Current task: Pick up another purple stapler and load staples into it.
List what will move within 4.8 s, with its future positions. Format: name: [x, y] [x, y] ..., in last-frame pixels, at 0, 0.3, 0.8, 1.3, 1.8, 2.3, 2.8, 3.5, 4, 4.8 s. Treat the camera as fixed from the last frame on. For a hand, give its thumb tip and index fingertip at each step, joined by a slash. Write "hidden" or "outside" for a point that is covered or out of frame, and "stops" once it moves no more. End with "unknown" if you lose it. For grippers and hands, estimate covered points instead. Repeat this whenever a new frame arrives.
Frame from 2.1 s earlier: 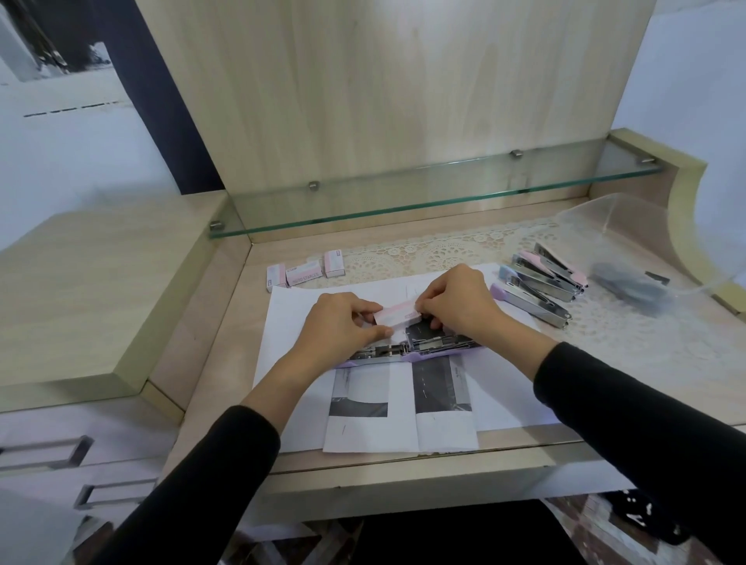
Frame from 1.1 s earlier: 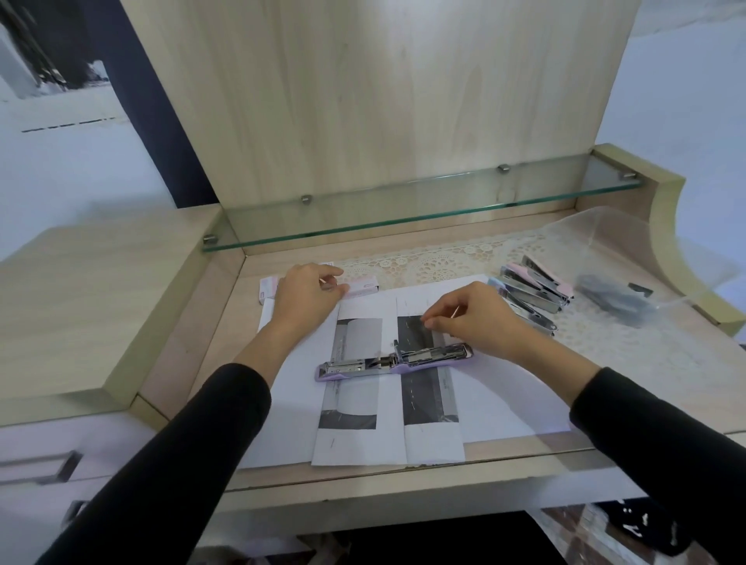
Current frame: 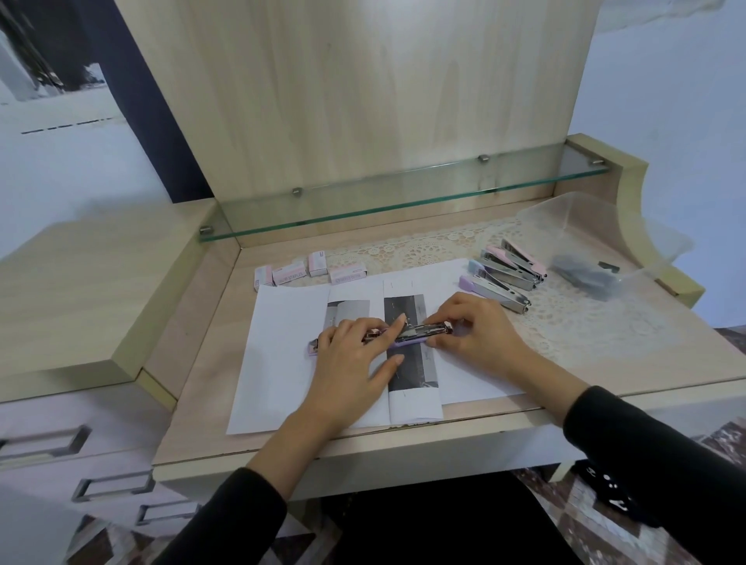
purple stapler: [385, 338] [383, 338] [389, 340] [381, 340] [382, 340] [381, 340] [383, 341] [378, 339] [370, 343] [403, 325]
strip of staples: [429, 327] [427, 330] [424, 332] [404, 334] [419, 333] [416, 335] [417, 334] hidden hidden hidden
left hand: [398, 350]/[401, 318] [419, 332]/[408, 311] [375, 325]/[378, 322] [385, 353]/[377, 328] [382, 353]/[376, 332] [386, 350]/[378, 325] [388, 343]/[379, 325] [374, 341]/[398, 335] [330, 359]/[322, 333] [414, 345]/[406, 283]
right hand: [423, 339]/[421, 324] [420, 341]/[417, 327] [421, 342]/[417, 327] [427, 343]/[399, 335] [442, 328]/[426, 328] [426, 344]/[418, 334] [428, 340]/[424, 325] [424, 343]/[420, 328] [428, 339]/[418, 321] [428, 336]/[422, 295]

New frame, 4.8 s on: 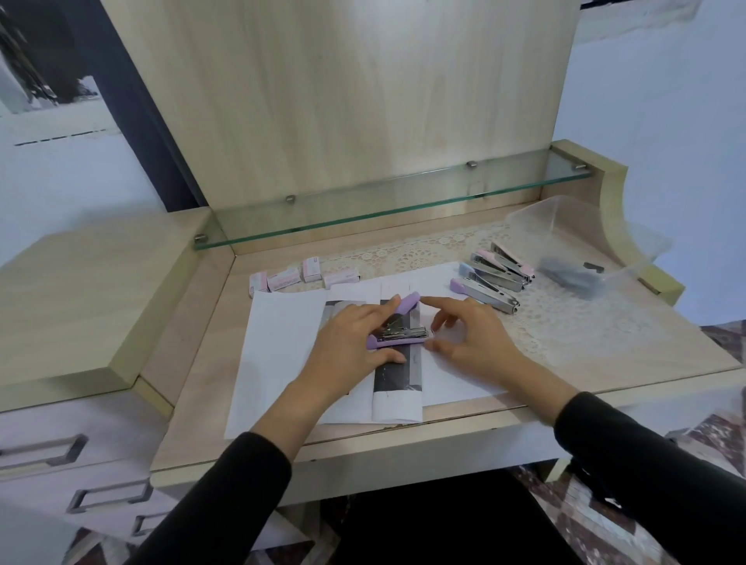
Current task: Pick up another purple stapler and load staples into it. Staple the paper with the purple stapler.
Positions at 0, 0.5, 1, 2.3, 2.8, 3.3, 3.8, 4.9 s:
purple stapler: [396, 327] [390, 326] [391, 325] [445, 320] [486, 317] [466, 299] [439, 291] [432, 294]
folded printed paper: [372, 355] [372, 355] [372, 355] [372, 355] [372, 355] [370, 364] [376, 323] [372, 320]
left hand: [406, 346]/[398, 286] [397, 339]/[390, 310] [400, 334]/[389, 296] [400, 320]/[395, 302] [404, 307]/[396, 283] [405, 288]/[405, 278] [403, 235]/[406, 224] [401, 234]/[418, 229]
right hand: [421, 337]/[414, 298] [429, 324]/[426, 309] [417, 333]/[402, 305] [434, 300]/[415, 302] [466, 287]/[446, 287] [450, 299]/[442, 283] [419, 292]/[420, 283] [409, 299]/[460, 293]

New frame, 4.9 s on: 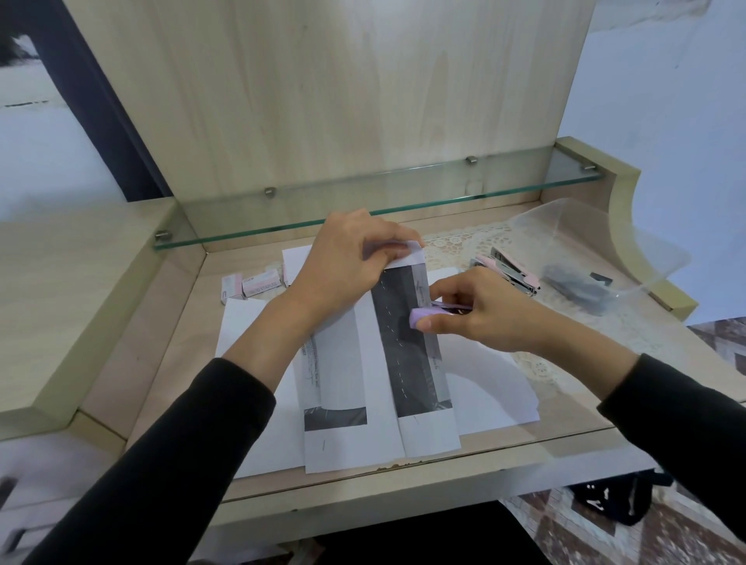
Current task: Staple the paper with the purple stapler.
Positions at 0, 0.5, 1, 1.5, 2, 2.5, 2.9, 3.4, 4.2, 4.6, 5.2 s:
purple stapler: [436, 315] [429, 314] [439, 323] [452, 295] [440, 291] [439, 292] [441, 317] [431, 323] [420, 336] [415, 336] [462, 322]
folded printed paper: [368, 352] [365, 348] [361, 348] [367, 350] [357, 352] [360, 358] [346, 348] [350, 354] [350, 354] [346, 346] [349, 355]
left hand: [400, 242]/[419, 236] [400, 244]/[420, 240] [392, 244]/[413, 238] [402, 242]/[417, 235] [390, 244]/[405, 238] [392, 249]/[406, 245] [377, 239]/[397, 236] [383, 246]/[404, 245] [384, 248]/[407, 244] [382, 244]/[404, 244] [390, 270]/[393, 253]
right hand: [409, 319]/[470, 315] [406, 316]/[459, 318] [411, 332]/[446, 326] [415, 320]/[435, 317] [402, 313]/[423, 311] [406, 314]/[429, 315] [419, 334]/[422, 307] [405, 333]/[410, 325] [395, 343]/[442, 336] [393, 348]/[431, 338] [440, 330]/[442, 315]

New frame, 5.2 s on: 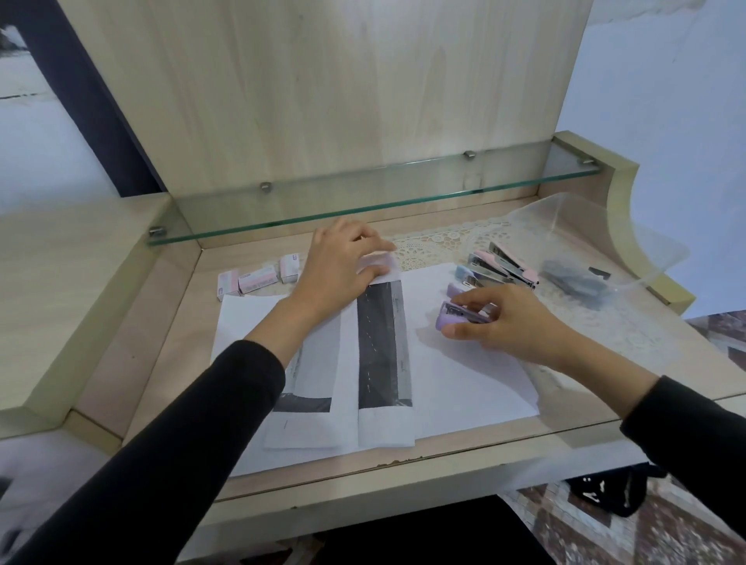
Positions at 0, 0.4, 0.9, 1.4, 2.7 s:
purple stapler: [462, 317] [464, 316] [464, 322] [453, 314] [455, 293]
folded printed paper: [347, 351] [351, 366] stops
left hand: [388, 265]/[391, 248] [392, 335]/[396, 307] [398, 371]/[407, 339] [404, 373]/[399, 337] [409, 361]/[403, 324]
right hand: [439, 325]/[441, 310] [447, 320]/[466, 319] [462, 334]/[457, 310] [437, 314]/[452, 292] [440, 301]/[449, 274]

